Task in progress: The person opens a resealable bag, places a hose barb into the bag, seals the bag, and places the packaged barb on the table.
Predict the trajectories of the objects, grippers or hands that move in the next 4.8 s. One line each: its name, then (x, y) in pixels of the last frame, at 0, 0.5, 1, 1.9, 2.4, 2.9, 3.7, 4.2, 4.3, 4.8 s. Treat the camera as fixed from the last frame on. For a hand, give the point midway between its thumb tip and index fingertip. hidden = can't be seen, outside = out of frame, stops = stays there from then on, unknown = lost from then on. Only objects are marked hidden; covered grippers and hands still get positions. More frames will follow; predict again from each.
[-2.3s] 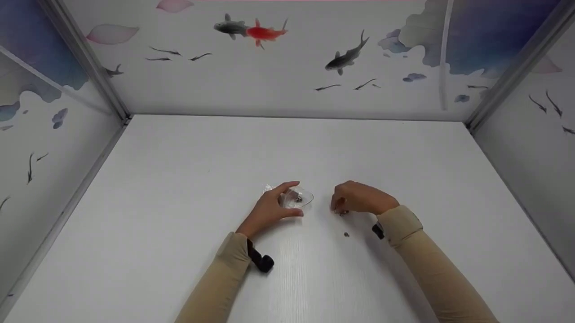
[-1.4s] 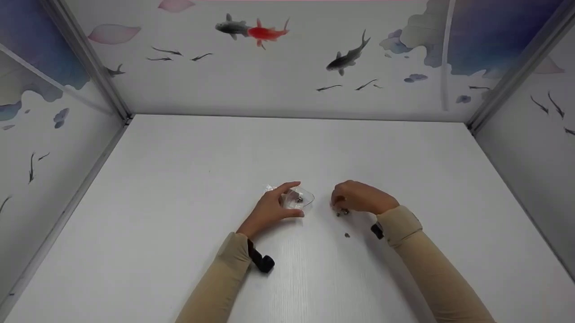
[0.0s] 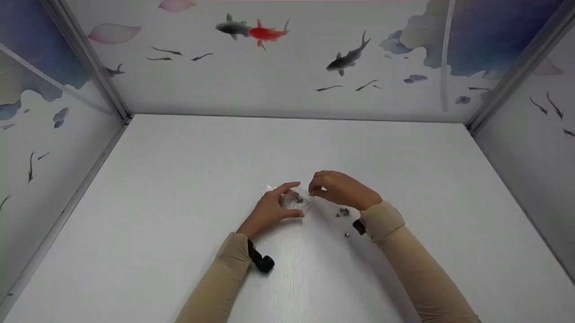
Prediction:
small metal hose barb: (341, 210) (341, 210) (341, 210) (341, 210) (341, 210) (342, 211) (341, 210) (339, 207) (338, 205) (330, 199)
right hand: (316, 197) (311, 198) (313, 197) (336, 207) (344, 211) (345, 214) (344, 213) (342, 210) (341, 208) (335, 202)

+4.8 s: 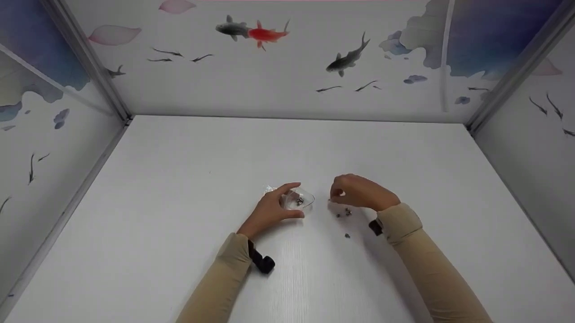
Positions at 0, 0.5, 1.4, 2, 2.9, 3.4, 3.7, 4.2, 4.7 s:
small metal hose barb: (331, 199) (318, 195) (302, 201) hidden hidden hidden hidden hidden hidden
right hand: (335, 203) (323, 197) (312, 198) (321, 201) (339, 214) (341, 217) (341, 216) (340, 214) (338, 210)

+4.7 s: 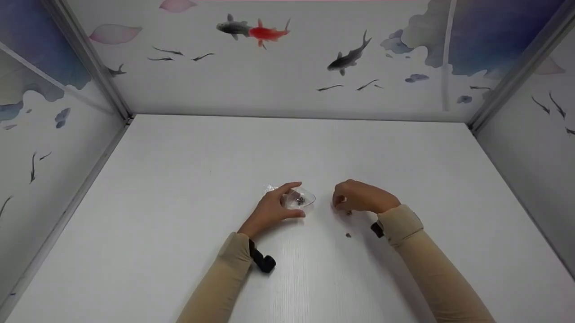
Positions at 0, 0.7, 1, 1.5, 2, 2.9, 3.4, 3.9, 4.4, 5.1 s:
small metal hose barb: (335, 207) (324, 198) (316, 196) (310, 195) (303, 201) hidden hidden hidden hidden hidden
right hand: (339, 209) (327, 200) (321, 198) (314, 197) (313, 197) (328, 200) (343, 204) (350, 211) stops

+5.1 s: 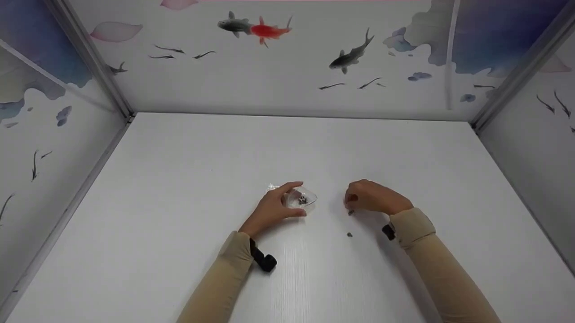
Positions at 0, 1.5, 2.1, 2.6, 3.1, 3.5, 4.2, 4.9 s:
small metal hose barb: (348, 207) (319, 195) (309, 195) (305, 201) hidden hidden hidden hidden
right hand: (350, 208) (323, 197) (315, 197) (314, 197) (325, 200) (339, 205) (353, 214) (356, 214)

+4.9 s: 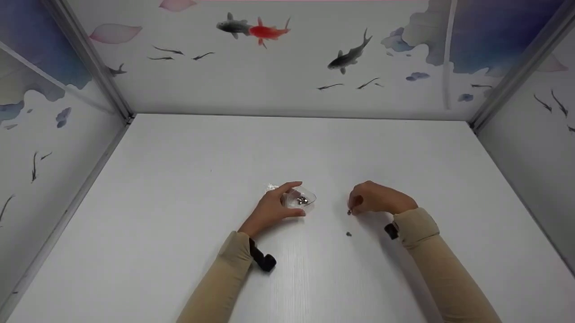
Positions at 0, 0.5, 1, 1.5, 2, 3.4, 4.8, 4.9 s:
small metal hose barb: (352, 211) (351, 210) (350, 207) (347, 203) (336, 196) (308, 194) hidden hidden
right hand: (355, 213) (354, 213) (354, 210) (349, 203) (340, 199) (312, 196) (344, 207) (347, 209)

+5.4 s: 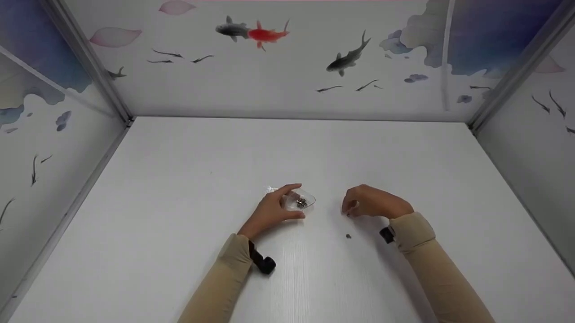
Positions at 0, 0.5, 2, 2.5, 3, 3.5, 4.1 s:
small metal hose barb: (348, 214) (347, 215) (330, 200) (320, 197) (312, 196) (306, 197) hidden
right hand: (351, 216) (350, 217) (334, 203) (324, 199) (316, 198) (312, 198) (317, 202)

